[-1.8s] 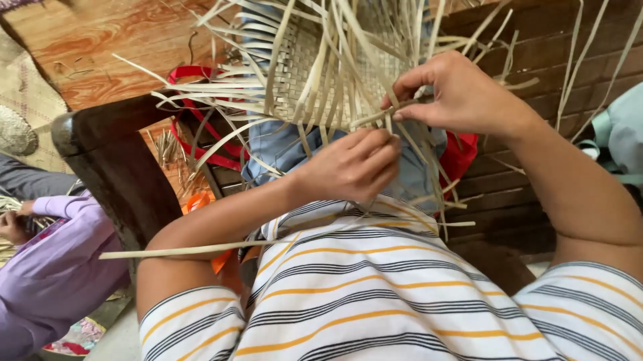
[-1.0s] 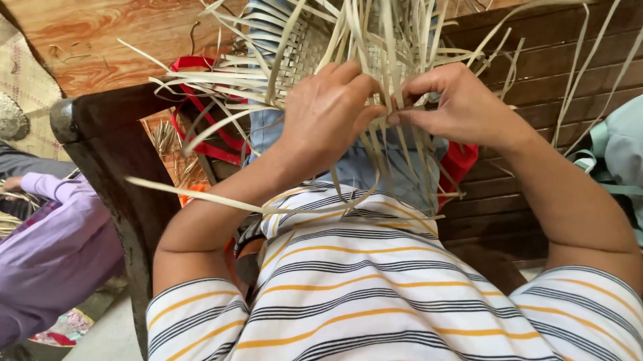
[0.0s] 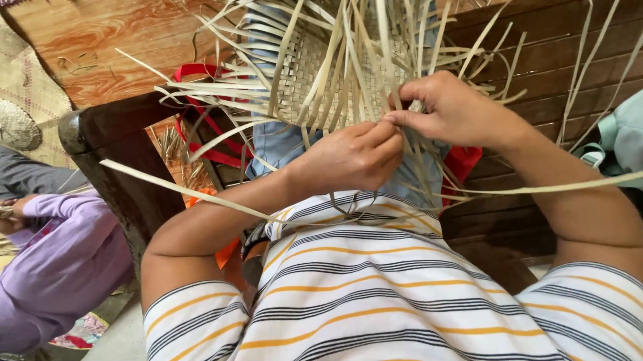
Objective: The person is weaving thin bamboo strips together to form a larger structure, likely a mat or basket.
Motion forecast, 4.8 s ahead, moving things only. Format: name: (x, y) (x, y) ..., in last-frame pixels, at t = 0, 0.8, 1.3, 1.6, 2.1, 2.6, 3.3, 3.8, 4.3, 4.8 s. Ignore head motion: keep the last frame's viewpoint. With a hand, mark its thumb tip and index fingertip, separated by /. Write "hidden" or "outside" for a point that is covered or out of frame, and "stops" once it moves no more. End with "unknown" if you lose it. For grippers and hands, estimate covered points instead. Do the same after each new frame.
partly woven bamboo strip basket: (344, 68) (347, 68) (343, 62) (341, 58) (339, 71) (346, 71) (339, 85) (340, 80) (350, 72) (343, 65)
left hand: (393, 142)/(399, 141) (381, 121)/(375, 120) (387, 118)/(369, 82) (376, 107)/(371, 83) (376, 136)/(379, 147) (380, 209)/(364, 207) (301, 147)/(295, 150) (372, 174)/(352, 181) (377, 152)/(379, 154) (370, 143)/(398, 133)
right hand: (385, 122)/(407, 123) (386, 125)/(401, 121) (379, 127)/(376, 116) (376, 128)/(379, 132) (378, 125)/(374, 132) (376, 123)/(387, 118) (378, 122)/(381, 117) (381, 122)/(378, 117) (383, 123)/(379, 121) (390, 122)/(371, 123)

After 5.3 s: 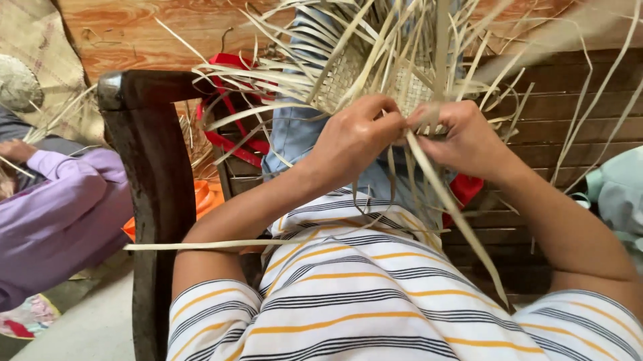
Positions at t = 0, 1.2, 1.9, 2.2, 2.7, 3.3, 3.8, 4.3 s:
partly woven bamboo strip basket: (382, 72) (376, 78) (387, 77) (378, 82) (370, 83) (382, 81) (390, 79) (392, 64)
left hand: (402, 128)/(398, 126) (397, 152)/(397, 152) (407, 136)/(399, 104) (385, 137)/(398, 115) (387, 159)/(387, 165) (384, 131)/(369, 136) (442, 162)/(457, 144) (586, 87)/(638, 74)
right hand: (400, 144)/(398, 137) (395, 135)/(398, 127) (396, 142)/(400, 139) (396, 149)/(397, 141) (379, 138)/(413, 143) (389, 146)/(414, 145) (395, 141)/(414, 141) (425, 138)/(413, 120)

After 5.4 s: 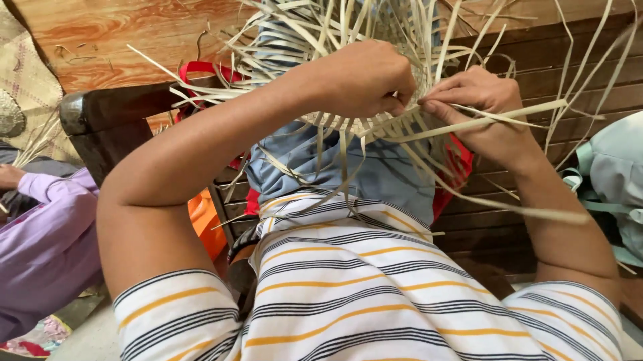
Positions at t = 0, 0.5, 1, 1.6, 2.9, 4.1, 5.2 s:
partly woven bamboo strip basket: (367, 70) (372, 67) (366, 71) (361, 73) (355, 38) (366, 73) (369, 63)
left hand: (399, 109)/(387, 107) (408, 101)/(396, 112) (401, 128)/(390, 127) (391, 118)/(374, 127) (429, 102)/(421, 104) (440, 260)/(488, 269) (380, 105)/(389, 111)
right hand: (425, 105)/(424, 103) (430, 91)/(430, 86) (485, 202)/(447, 186) (411, 243)/(403, 223) (441, 106)/(429, 103) (401, 113)/(403, 111) (405, 118)/(407, 116)

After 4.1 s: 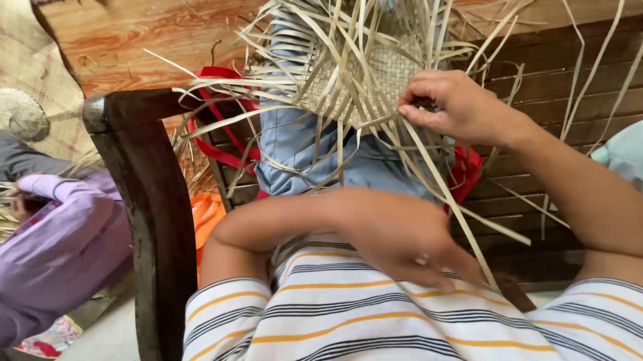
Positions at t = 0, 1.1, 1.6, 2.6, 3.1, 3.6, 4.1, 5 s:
partly woven bamboo strip basket: (367, 75) (370, 65) (361, 65) (355, 68) (360, 69) (358, 70) (356, 62) (354, 71)
left hand: (441, 257)/(490, 266) (380, 106)/(390, 111) (387, 107)/(366, 97) (386, 120)/(383, 123) (384, 123)/(387, 131) (386, 139)/(394, 131) (386, 100)/(378, 111) (390, 133)/(407, 121)
right hand: (402, 113)/(405, 112) (406, 118)/(408, 116) (393, 116)/(388, 116) (397, 120)/(397, 121) (393, 116)/(386, 95) (393, 112)/(392, 94) (391, 124)/(390, 119) (386, 122)/(389, 131)

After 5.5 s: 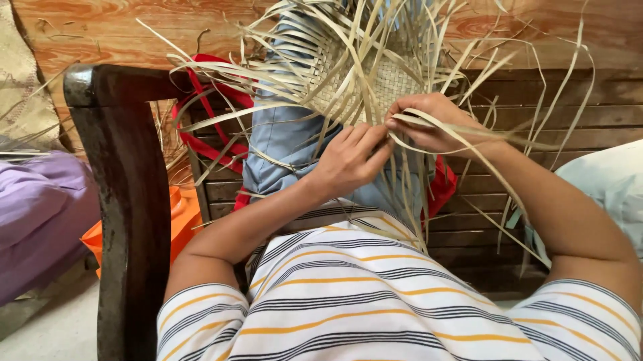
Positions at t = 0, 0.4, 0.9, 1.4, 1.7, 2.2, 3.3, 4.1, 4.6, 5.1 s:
partly woven bamboo strip basket: (367, 78) (367, 76) (368, 66) (362, 57) (356, 67) (362, 64) (357, 51) (359, 45) (374, 63) (380, 65)
left hand: (388, 142)/(393, 139) (383, 116)/(384, 123) (370, 123)/(376, 79) (370, 116)/(378, 98) (390, 152)/(401, 139) (374, 234)/(381, 234) (388, 117)/(384, 103) (375, 143)/(383, 152) (379, 210)/(413, 193) (391, 140)/(386, 137)
right hand: (387, 125)/(389, 126) (384, 141)/(382, 140) (395, 127)/(379, 120) (382, 115)/(384, 114) (383, 125)/(381, 107) (381, 109)/(377, 92) (397, 128)/(398, 125) (390, 97)/(402, 107) (387, 125)/(390, 124) (384, 123)/(392, 107)

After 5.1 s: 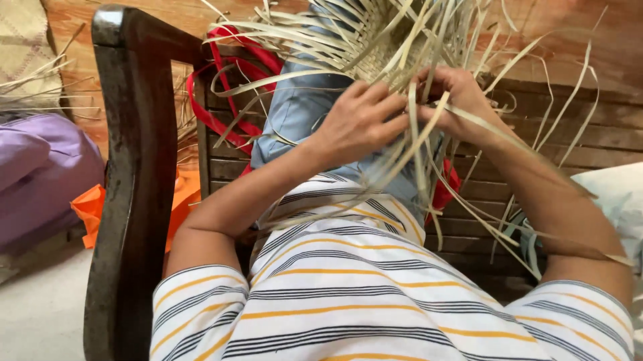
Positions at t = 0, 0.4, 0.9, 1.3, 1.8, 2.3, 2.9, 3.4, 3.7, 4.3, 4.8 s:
partly woven bamboo strip basket: (407, 50) (406, 54) (408, 63) (407, 78) (402, 81) (404, 76) (413, 82) (407, 79) (408, 81) (405, 78) (397, 75)
left hand: (411, 122)/(405, 119) (397, 116)/(403, 114) (420, 128)/(429, 66) (449, 87)/(459, 86) (439, 37)/(448, 27) unknown
right hand: (402, 110)/(411, 96) (408, 113)/(414, 91) (418, 112)/(407, 96) (404, 129)/(406, 128) (397, 148)/(406, 143) (402, 130)/(403, 130) (461, 127)/(451, 120) (456, 110)/(455, 107) (452, 106)/(454, 103) (450, 112)/(451, 103) (446, 101)/(455, 97)

